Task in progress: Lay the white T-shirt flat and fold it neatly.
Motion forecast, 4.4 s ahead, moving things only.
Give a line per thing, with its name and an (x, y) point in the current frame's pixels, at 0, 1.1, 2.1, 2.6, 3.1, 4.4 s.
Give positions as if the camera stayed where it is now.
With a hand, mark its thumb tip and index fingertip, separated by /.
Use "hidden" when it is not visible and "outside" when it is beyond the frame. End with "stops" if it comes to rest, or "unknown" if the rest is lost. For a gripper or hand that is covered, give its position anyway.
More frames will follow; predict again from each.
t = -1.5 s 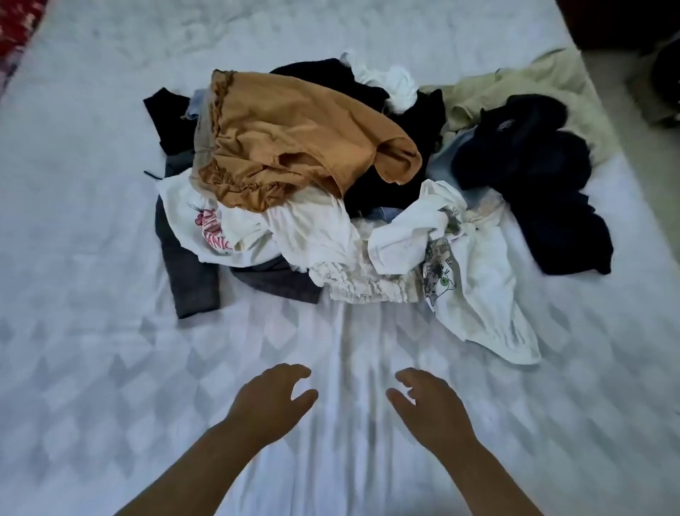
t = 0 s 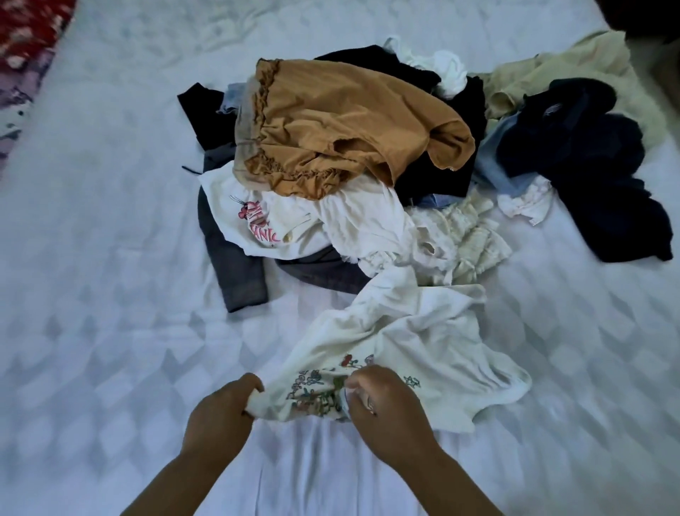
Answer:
white T-shirt with cartoon print: (398, 349) (369, 355) (341, 368) (350, 358) (326, 360) (0, 452)
left hand: (249, 407)/(265, 392) (309, 324)/(300, 346) (431, 375)/(423, 330) (283, 341)/(271, 313) (390, 356)/(384, 331) outside
right hand: (350, 390)/(340, 378) (422, 311)/(425, 321) (455, 385)/(466, 354) (414, 358)/(418, 340) (421, 344)/(411, 334) (336, 193)/(374, 213)

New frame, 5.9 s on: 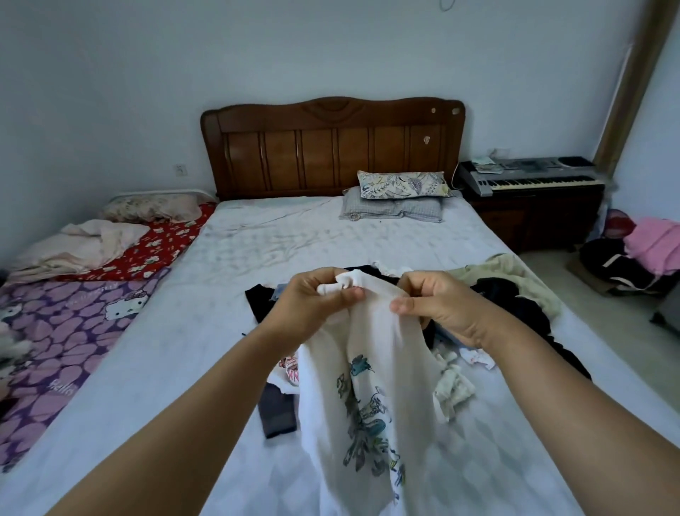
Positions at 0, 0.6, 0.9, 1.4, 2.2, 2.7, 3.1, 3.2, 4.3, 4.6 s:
white T-shirt with cartoon print: (367, 394) (362, 389) (365, 375) (353, 367) (347, 444) (356, 509) (348, 503) (351, 498) (395, 510) (394, 488)
left hand: (360, 293)/(359, 291) (260, 306)/(269, 305) (266, 292)/(277, 293) (247, 288)/(264, 281) outside/(266, 511) outside outside outside (430, 417)/(424, 420) (434, 386)/(422, 395)
right hand: (386, 309)/(395, 303) (413, 331)/(429, 323) (412, 328)/(426, 314) (428, 292)/(427, 298) outside/(442, 515) outside outside outside (477, 506)/(489, 499) (486, 497)/(479, 491)

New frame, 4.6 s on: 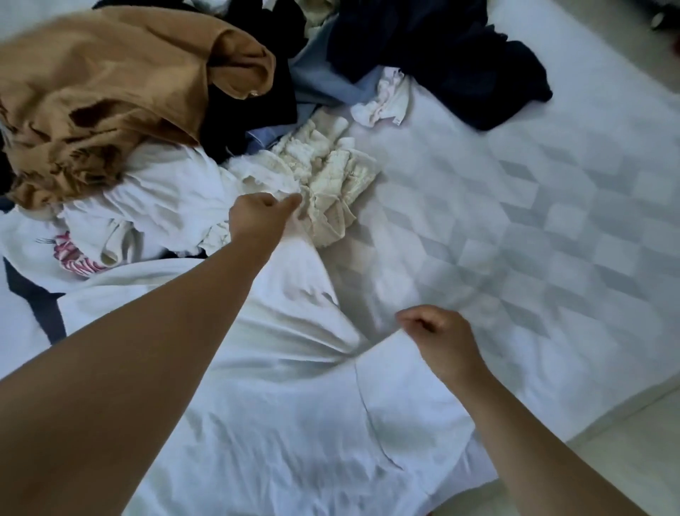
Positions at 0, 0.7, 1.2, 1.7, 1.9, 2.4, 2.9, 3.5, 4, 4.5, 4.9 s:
white T-shirt with cartoon print: (266, 378) (280, 377) (258, 406) (261, 409) (252, 403) (234, 414) (236, 419) (221, 415) (174, 453) (187, 447) (201, 446)
left hand: (298, 193)/(277, 218) (321, 239)/(306, 206) outside/(412, 489) (427, 503)/(419, 493) (388, 439)/(394, 427) (280, 450)/(285, 430) (199, 485)/(204, 467) (98, 489)/(81, 498) outside outside/(33, 500) (100, 476)/(106, 445)
right hand: (407, 322)/(396, 319) (476, 370)/(475, 349) (539, 434)/(546, 438) (486, 408)/(515, 409) (468, 429)/(475, 422) (328, 448)/(335, 406) (261, 474)/(262, 455) (155, 511)/(165, 502) outside/(136, 490) outside/(152, 478) (232, 465)/(237, 446)

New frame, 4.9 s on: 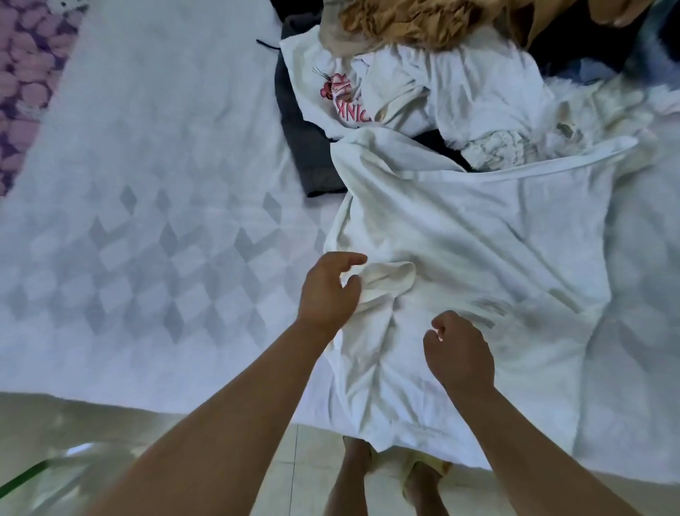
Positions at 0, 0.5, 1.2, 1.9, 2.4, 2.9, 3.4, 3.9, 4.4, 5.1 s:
white T-shirt with cartoon print: (462, 298) (468, 298) (475, 302) (473, 292) (467, 288) (461, 289) (458, 288) (464, 305) (467, 308) (478, 407)
left hand: (353, 277)/(364, 257) (369, 353)/(363, 355) (326, 415)/(325, 412) (362, 273)/(371, 261) (342, 266)/(338, 262) (360, 278)/(355, 263) (369, 299)/(362, 268) (365, 364)/(372, 310) (338, 422)/(360, 398) (362, 444)/(372, 437)
right hand: (437, 328)/(436, 318) (392, 316)/(381, 285) (451, 343)/(460, 342) (406, 273)/(395, 267) (450, 278)/(442, 274) (371, 269)/(366, 263) (407, 310)/(408, 284) (466, 375)/(469, 339) (538, 469)/(510, 418) (569, 508)/outside

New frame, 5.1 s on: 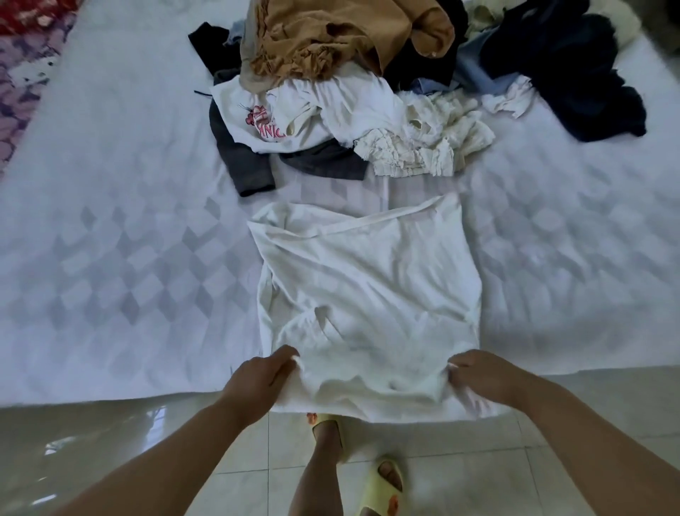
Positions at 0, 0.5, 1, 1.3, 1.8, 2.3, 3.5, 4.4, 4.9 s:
white T-shirt with cartoon print: (369, 309) (361, 277) (358, 280) (359, 278) (371, 281) (379, 261) (370, 267) (371, 246) (368, 237)
left hand: (288, 357)/(298, 355) (296, 281)/(279, 273) (285, 244)/(287, 236) (293, 229)/(300, 230) (281, 216)/(280, 218) (260, 192)/(251, 201) (269, 219)/(260, 199) (300, 220)/(291, 224) (293, 268)/(297, 270)
right hand: (446, 373)/(449, 387) (424, 271)/(451, 249) (406, 249)/(415, 238) (412, 224)/(401, 205) (471, 207)/(475, 216) (501, 185)/(498, 187) (442, 210)/(441, 206) (426, 205)/(443, 188) (453, 250)/(465, 274)

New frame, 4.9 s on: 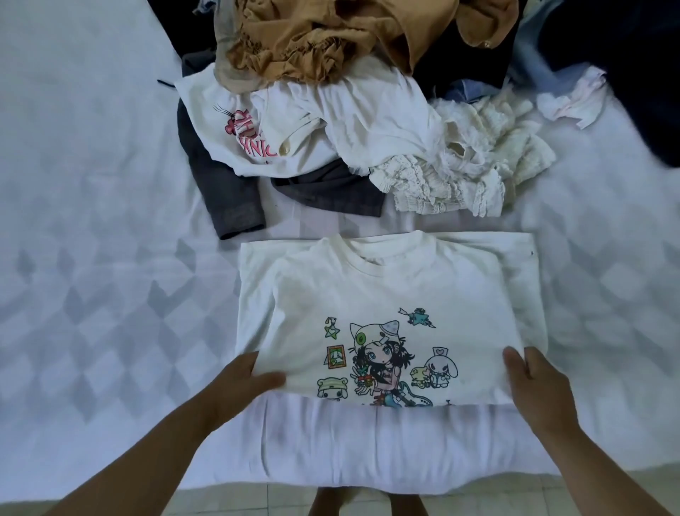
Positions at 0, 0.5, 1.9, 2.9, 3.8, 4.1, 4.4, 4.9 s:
white T-shirt with cartoon print: (391, 319) (392, 324) (363, 324) (306, 328) (382, 313) (509, 299) (563, 305) (563, 305)
left hand: (290, 381)/(295, 362) (258, 374)/(240, 393) (328, 301)/(319, 267) (234, 350)/(217, 346) (328, 298)/(337, 290) (464, 270)/(471, 255) (505, 285)/(476, 257) (417, 280)/(416, 269)
right hand: (505, 340)/(521, 377) (518, 357)/(524, 380) (402, 311)/(401, 275) (340, 348)/(365, 342) (441, 301)/(440, 281) (592, 293)/(591, 270) (667, 301)/outside (485, 227)/(479, 214)

